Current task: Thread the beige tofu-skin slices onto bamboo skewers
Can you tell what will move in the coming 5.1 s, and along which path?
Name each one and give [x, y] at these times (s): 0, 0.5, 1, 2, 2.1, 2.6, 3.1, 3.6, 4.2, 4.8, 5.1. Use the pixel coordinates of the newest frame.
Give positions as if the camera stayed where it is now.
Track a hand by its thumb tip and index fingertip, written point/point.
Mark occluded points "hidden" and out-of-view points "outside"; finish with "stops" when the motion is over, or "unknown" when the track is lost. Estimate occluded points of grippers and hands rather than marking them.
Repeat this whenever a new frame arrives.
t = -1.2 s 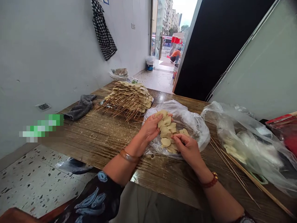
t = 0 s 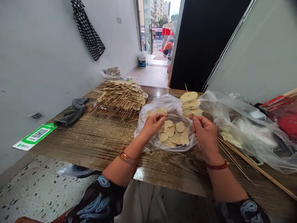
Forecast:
bamboo skewer of tofu-skin slices: [191, 105] [185, 107] [184, 107] [162, 121] stops
beige tofu-skin slice: hidden hidden [161, 118] [147, 107] [146, 107] [147, 108] [151, 109] [149, 110] [150, 110] [151, 109] [153, 110]
left hand: [167, 118]/[168, 118] [174, 126]/[175, 127] [162, 113]/[161, 115] [146, 108]/[145, 105] [146, 108]/[144, 105] [148, 108]/[147, 107] [153, 110]/[152, 109] [148, 109]/[147, 108] [150, 109]/[148, 109] [151, 110]/[149, 108] [151, 111]/[151, 108]
right hand: [193, 117]/[188, 118] [188, 119]/[184, 120] [187, 120]/[183, 122] [174, 134]/[174, 139] [174, 134]/[174, 138] stops

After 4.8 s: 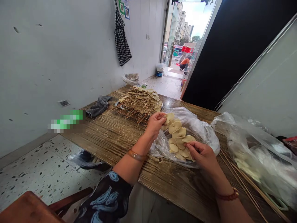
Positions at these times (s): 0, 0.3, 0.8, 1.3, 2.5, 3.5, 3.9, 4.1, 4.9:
bamboo skewer of tofu-skin slices: [177, 129] [177, 130] [177, 130] [180, 128] [174, 129] [173, 129] [174, 129] [180, 124] [178, 125]
beige tofu-skin slice: [169, 118] [170, 118] [173, 119] [174, 118] [170, 117] [170, 117] [171, 118] [178, 114] [176, 115]
left hand: [169, 118]/[167, 116] [169, 119]/[168, 116] [170, 121]/[170, 118] [172, 116]/[171, 115] [175, 120]/[178, 117] [174, 117]/[177, 117] [174, 117]/[179, 118] [181, 124]/[183, 123] [184, 130]/[184, 124]
right hand: [187, 145]/[184, 149] [186, 145]/[184, 150] [186, 145]/[184, 150] [188, 142]/[184, 145] [182, 143]/[178, 145] [180, 144]/[176, 146] [182, 142]/[177, 144] [186, 140]/[180, 141] [182, 141]/[178, 142]

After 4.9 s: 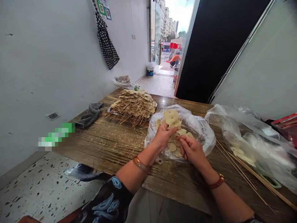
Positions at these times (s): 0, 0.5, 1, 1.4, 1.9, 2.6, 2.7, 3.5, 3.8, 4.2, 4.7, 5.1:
bamboo skewer of tofu-skin slices: [174, 123] [185, 122] [176, 128] [172, 123] [171, 121] [169, 125] stops
beige tofu-skin slice: [170, 115] [180, 112] hidden hidden hidden hidden hidden hidden hidden hidden hidden hidden
thin bamboo skewer: hidden hidden hidden hidden hidden hidden hidden hidden [234, 163] [243, 169] [212, 164] [207, 149]
left hand: [180, 128]/[179, 122] [165, 116]/[164, 114] [154, 112]/[155, 111] [151, 109]/[151, 107] [148, 109]/[148, 105] [157, 111]/[156, 107] [161, 112]/[161, 108] [171, 119]/[170, 117] [172, 120]/[171, 118] [174, 121]/[173, 119] [183, 138]/[186, 139] [181, 140]/[182, 141]
right hand: [179, 139]/[175, 141] [189, 135]/[186, 138] [177, 139]/[177, 140] [165, 126]/[166, 130] [163, 122]/[164, 125] [147, 137]/[149, 139] [154, 139]/[154, 139] [221, 150]/[221, 151] [222, 148]/[223, 151] [236, 160]/[233, 153] [207, 139]/[204, 137] [199, 132]/[196, 131]

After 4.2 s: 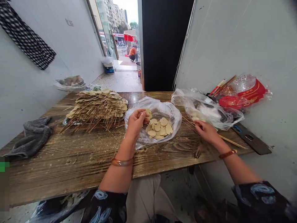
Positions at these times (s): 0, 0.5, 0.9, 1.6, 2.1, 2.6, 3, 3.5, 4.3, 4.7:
thin bamboo skewer: [200, 131] [183, 135] [178, 127] [177, 128] [178, 128] [178, 128] [178, 126] stops
beige tofu-skin slice: hidden hidden hidden hidden hidden hidden [166, 112] [161, 118] hidden hidden
left hand: [147, 112]/[146, 111] [158, 125]/[162, 125] [158, 127]/[159, 127] [165, 126]/[168, 123] [164, 123]/[164, 123] unknown
right hand: [196, 126]/[193, 123] [175, 119]/[173, 118] [170, 116]/[167, 116] [170, 115]/[168, 115] [171, 114]/[168, 114] stops

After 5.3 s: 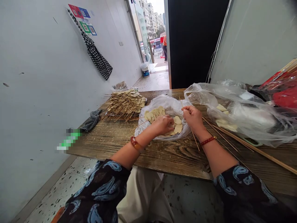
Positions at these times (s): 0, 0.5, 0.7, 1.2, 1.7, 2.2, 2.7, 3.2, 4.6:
thin bamboo skewer: [190, 126] [190, 125] [190, 125] [189, 126] [181, 136] [177, 138] stops
beige tofu-skin slice: hidden hidden hidden [167, 116] [160, 109] [154, 109] stops
left hand: [172, 128]/[173, 127] [173, 126]/[172, 128] [169, 119]/[170, 122] [165, 111]/[164, 111] [157, 107]/[155, 107] [153, 108]/[151, 109] [153, 108]/[152, 109] [154, 109]/[152, 110] [156, 109]/[154, 110]
right hand: [184, 111]/[181, 111] [184, 111]/[181, 111] [184, 111]/[181, 110] [182, 111]/[180, 111] [170, 121]/[167, 121] [166, 126]/[163, 123] [167, 126]/[164, 124] stops

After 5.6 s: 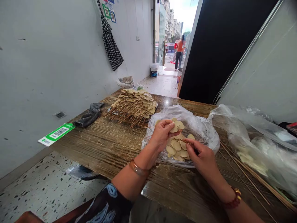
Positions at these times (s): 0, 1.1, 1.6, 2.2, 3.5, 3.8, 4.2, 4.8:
thin bamboo skewer: [200, 160] [200, 161] [200, 162] [200, 162] [202, 158] [207, 145] [204, 147] [204, 146]
beige tofu-skin slice: [178, 125] [182, 127] [183, 127] [187, 130] [190, 132] [200, 127] [197, 127] [196, 127]
left hand: [177, 123]/[173, 124] [179, 125]/[176, 126] [179, 127]/[176, 127] [184, 128]/[182, 127] [187, 130]/[188, 128] [179, 131]/[182, 129] [177, 138]/[183, 132] [175, 136]/[180, 132]
right hand: [188, 145]/[182, 141] [187, 144]/[183, 141] [187, 144]/[182, 142] [190, 142]/[186, 140] [193, 141]/[188, 141] [203, 135]/[198, 134] [201, 136]/[195, 134] [200, 136]/[194, 135]

